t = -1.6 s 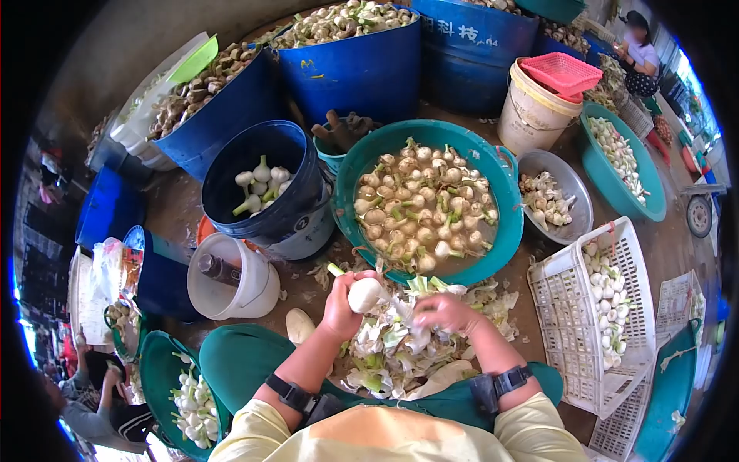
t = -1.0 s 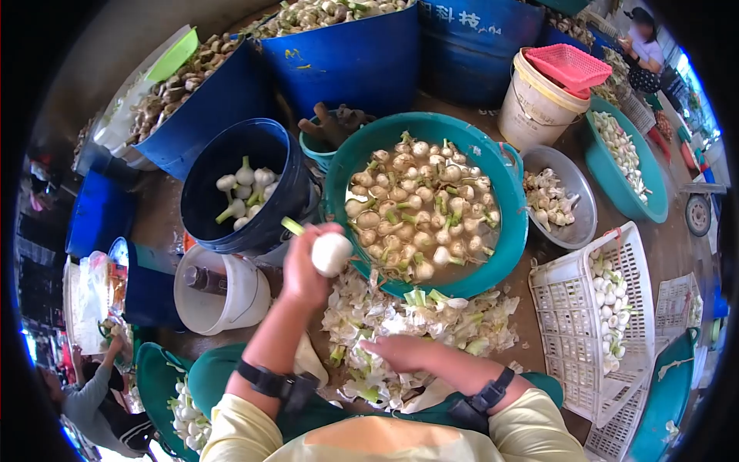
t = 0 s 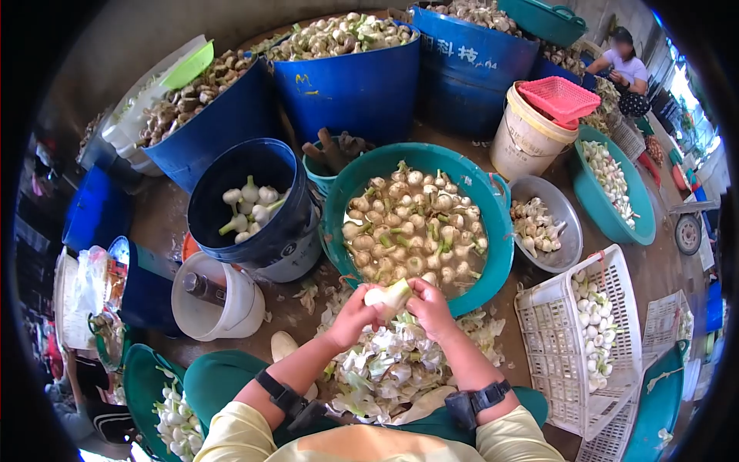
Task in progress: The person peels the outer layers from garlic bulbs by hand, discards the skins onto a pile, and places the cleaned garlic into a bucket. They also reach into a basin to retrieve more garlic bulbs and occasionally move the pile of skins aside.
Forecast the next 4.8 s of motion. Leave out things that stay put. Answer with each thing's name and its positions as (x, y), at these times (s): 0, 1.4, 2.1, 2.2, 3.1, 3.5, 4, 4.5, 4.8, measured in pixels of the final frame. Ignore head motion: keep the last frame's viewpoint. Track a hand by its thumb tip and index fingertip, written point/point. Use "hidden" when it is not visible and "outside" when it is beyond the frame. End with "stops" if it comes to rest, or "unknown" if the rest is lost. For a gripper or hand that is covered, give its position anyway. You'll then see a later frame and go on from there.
garlic bulb with green stem: (385, 299) (383, 361) (377, 333) (380, 327) (391, 327) (393, 327) (394, 328) (395, 332) (385, 313)
left hand: (386, 309)/(383, 290) (375, 366)/(389, 328) (373, 347)/(379, 304) (378, 338)/(379, 305) (397, 336)/(393, 318) (393, 337)/(393, 313) (386, 329)/(393, 310) (385, 332)/(396, 312) (367, 312)/(387, 298)
right hand: (404, 301)/(398, 288) (402, 338)/(403, 334) (421, 326)/(416, 320) (408, 330)/(404, 322) (411, 318)/(411, 315) (417, 319)/(417, 315) (408, 317)/(409, 313) (416, 324)/(418, 324) (416, 339)/(412, 317)

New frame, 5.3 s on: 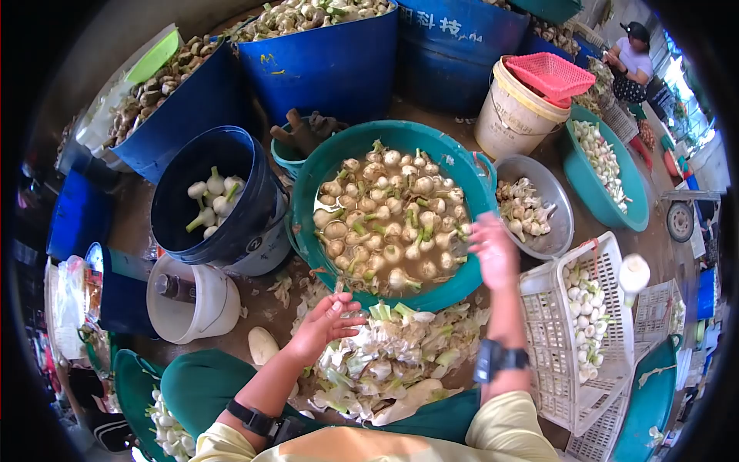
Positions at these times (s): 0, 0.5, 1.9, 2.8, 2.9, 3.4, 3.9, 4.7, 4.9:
small garlic bulb: hidden (381, 288) (332, 333) (335, 332) (336, 333) (331, 328) (338, 331) stops
left hand: (335, 302)/(349, 297) (356, 313)/(349, 296) (344, 350)/(331, 319) (349, 346)/(331, 321) (351, 346)/(332, 319) (345, 347)/(326, 317) (348, 350)/(333, 322) (337, 351)/(349, 320) (348, 350)/(346, 315)
right hand: (493, 242)/(482, 224) (379, 304)/(383, 270) (353, 342)/(355, 332) (362, 336)/(367, 329) (361, 337)/(363, 331) (380, 337)/(380, 333) (364, 330)/(368, 332) (362, 340)/(362, 327) (366, 334)/(368, 328)

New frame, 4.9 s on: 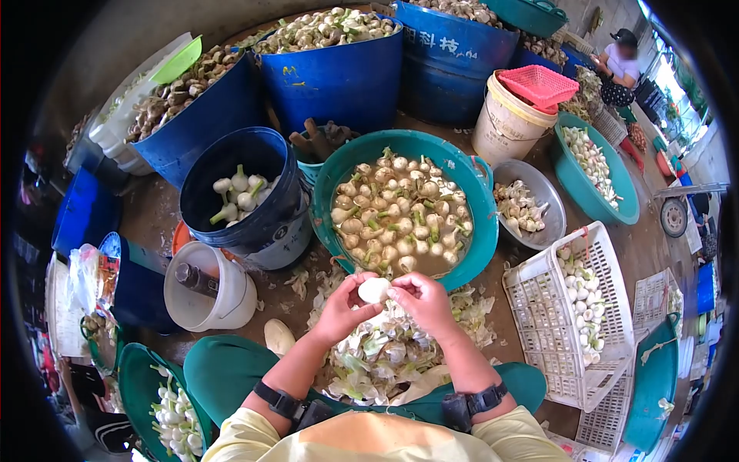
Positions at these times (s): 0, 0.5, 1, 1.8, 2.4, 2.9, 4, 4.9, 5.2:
small garlic bulb: (374, 290) (365, 274) (396, 281) hidden hidden hidden hidden hidden hidden
garlic bulb with green stem: hidden hidden hidden (412, 264) (376, 298) (371, 311) (385, 318) (380, 313) (369, 298)
left hand: (378, 306)/(374, 278) (354, 279)/(372, 271) (393, 293)/(379, 265) (383, 286)/(372, 269) (378, 312)/(376, 287) (370, 312)/(374, 302) (393, 336)/(384, 300) (360, 291)/(385, 294) (382, 300)/(372, 285)
right hand: (394, 292)/(394, 287) (394, 306)/(391, 299) (409, 270)/(397, 264) (410, 275)/(412, 266) (386, 290)/(387, 288) (392, 310)/(389, 307) (405, 318)/(410, 314) (397, 327)/(403, 322) (382, 313)/(388, 311)

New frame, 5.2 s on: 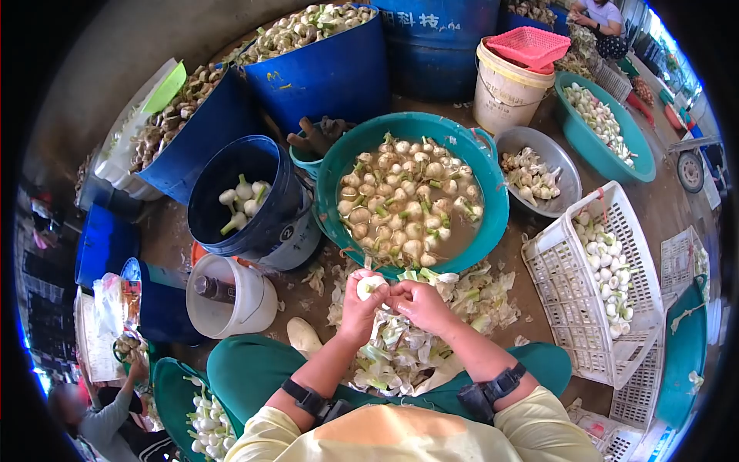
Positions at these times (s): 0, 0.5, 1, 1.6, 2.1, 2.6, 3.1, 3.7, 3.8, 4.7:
garlic bulb with green stem: (371, 288) (359, 271) (232, 177) hidden hidden hidden hidden hidden hidden hidden
garlic bulb with green stem: hidden hidden hidden (424, 258) (390, 286) (395, 302) (420, 286) (401, 312) (403, 316) (401, 298)
left hand: (383, 288)/(373, 274) (339, 261)/(366, 259) (266, 228)/(293, 219) (353, 249)/(359, 243) (404, 296)/(391, 272) (395, 302)/(395, 288) (401, 308)/(394, 299) (397, 310)/(403, 297) (400, 319)/(403, 299) (408, 317)/(400, 282)
right hand: (386, 301)/(394, 299) (389, 313)/(391, 311) (427, 232)/(425, 233) (420, 254)/(422, 245) (405, 273)/(402, 267) (410, 301)/(408, 297) (438, 283)/(440, 284) (441, 289)/(440, 287) (452, 287)/(450, 281) (423, 298)/(426, 295)

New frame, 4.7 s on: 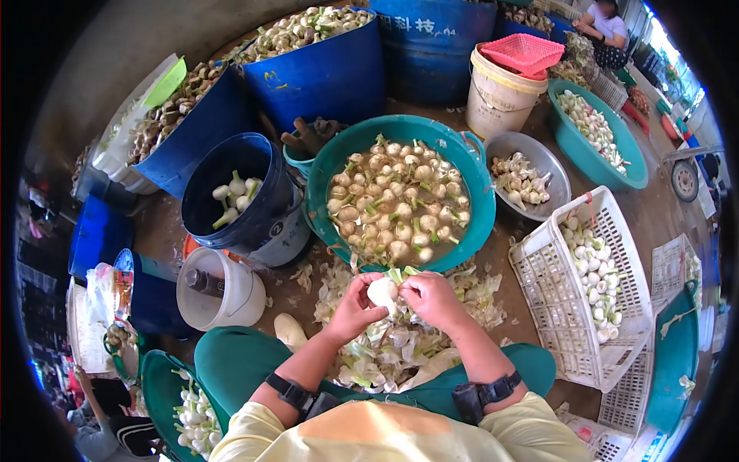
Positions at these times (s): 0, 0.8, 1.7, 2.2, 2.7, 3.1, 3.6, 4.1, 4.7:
garlic bulb with green stem: (382, 292) (375, 278) hidden hidden hidden hidden hidden hidden hidden
garlic bulb with thin stem: hidden hidden hidden (367, 273) (366, 297) (374, 307) (371, 301) (370, 291) (362, 285)
left hand: (388, 311)/(382, 277) (380, 294)/(371, 266) (361, 263)/(364, 260) (379, 287)/(366, 262) (353, 276)/(371, 285) (381, 320)/(379, 292) (378, 315)/(367, 286) (365, 296)/(380, 287) (348, 284)/(359, 267)
right hand: (404, 293)/(407, 290) (406, 305)/(406, 299) (410, 249)/(419, 245) (381, 264)/(374, 257) (383, 298)/(381, 293) (409, 289)/(406, 288) (390, 298)/(391, 295) (380, 301)/(386, 305) (382, 313)/(392, 298)

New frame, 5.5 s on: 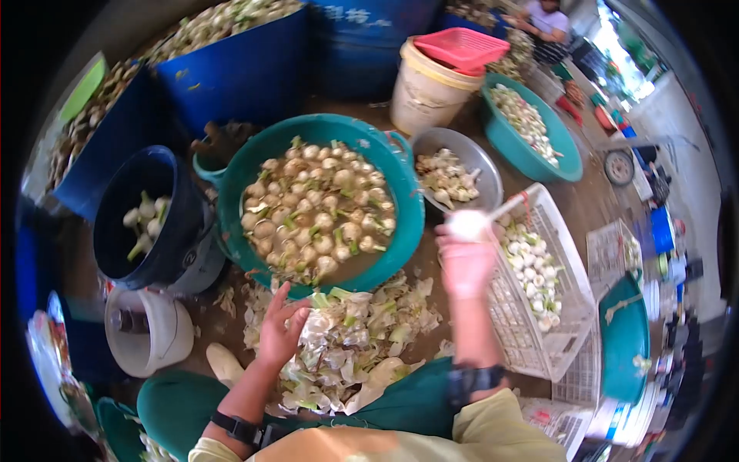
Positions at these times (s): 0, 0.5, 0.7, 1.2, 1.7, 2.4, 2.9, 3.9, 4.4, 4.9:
large garlic bulb with green stem: hidden hidden (335, 258) (298, 313) (303, 336) (307, 339) (313, 353) (320, 356) (322, 355) (284, 331)
left hand: (309, 315)/(302, 299) (288, 316)/(273, 292) (289, 318)/(277, 295) (311, 334)/(287, 303) (304, 340)/(301, 316) (318, 358)/(294, 315) (298, 350)/(316, 329) (335, 376)/(309, 328) (332, 380)/(315, 329) (271, 326)/(291, 316)
right hand: (484, 232)/(464, 221) (331, 245)/(340, 238) (330, 251)/(338, 246) (318, 302)/(312, 296) (319, 334)/(314, 327) (328, 334)/(329, 328) (344, 320)/(346, 316) (335, 333)/(334, 331) (340, 340)/(340, 332) (334, 344)/(331, 332)

